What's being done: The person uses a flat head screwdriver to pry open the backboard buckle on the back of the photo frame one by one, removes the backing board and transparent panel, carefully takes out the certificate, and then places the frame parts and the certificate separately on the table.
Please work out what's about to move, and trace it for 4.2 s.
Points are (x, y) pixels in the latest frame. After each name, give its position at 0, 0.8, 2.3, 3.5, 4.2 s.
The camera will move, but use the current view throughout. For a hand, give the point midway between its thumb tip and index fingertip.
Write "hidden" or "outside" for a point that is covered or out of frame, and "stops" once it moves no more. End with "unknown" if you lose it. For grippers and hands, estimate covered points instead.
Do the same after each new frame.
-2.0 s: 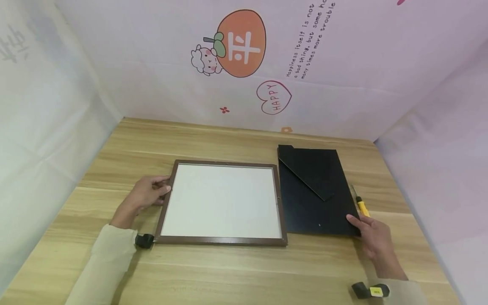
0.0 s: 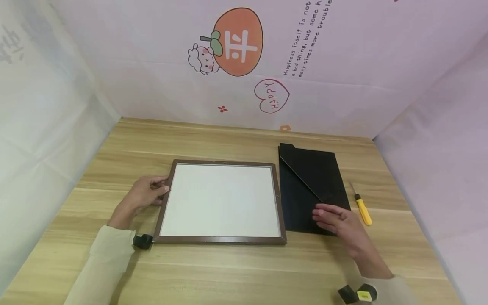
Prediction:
right hand: (321, 209) (278, 201) (240, 231) (218, 235) unknown

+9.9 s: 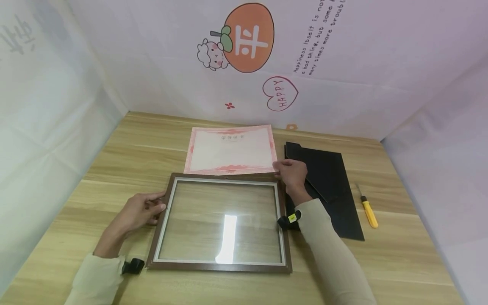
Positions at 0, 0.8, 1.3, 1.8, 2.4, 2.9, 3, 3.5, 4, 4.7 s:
left hand: (170, 200) (170, 200) (170, 200) (170, 201) (170, 201) (170, 202) (170, 202) (183, 199) (214, 240) (215, 247)
right hand: (280, 163) (280, 169) (282, 169) (283, 169) (278, 177) (279, 185) stops

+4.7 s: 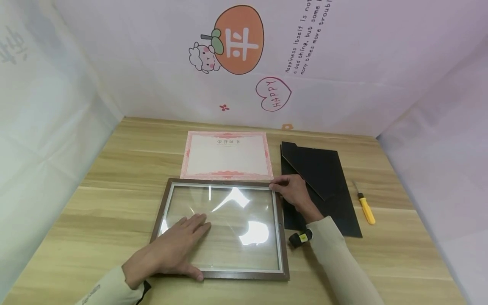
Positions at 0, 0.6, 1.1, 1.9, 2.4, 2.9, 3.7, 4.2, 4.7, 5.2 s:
transparent panel: (219, 227) (220, 226) (219, 224) (218, 214) (206, 207) (172, 196) (121, 178) (118, 179) (124, 184) (125, 188)
left hand: (212, 249) (215, 247) (214, 248) (210, 220) (200, 195) (158, 169) (81, 146) (78, 165) (95, 173) (101, 179)

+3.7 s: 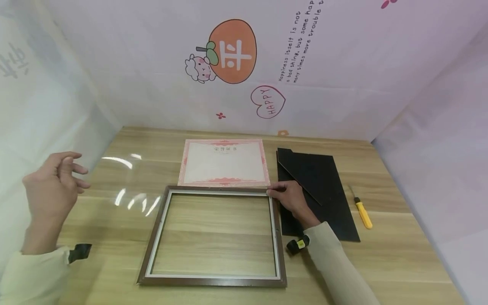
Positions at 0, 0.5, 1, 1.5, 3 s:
transparent panel: (118, 186) (116, 188) (122, 193) (123, 197) hidden
left hand: (80, 155) (76, 175) (93, 182) (99, 188) unknown

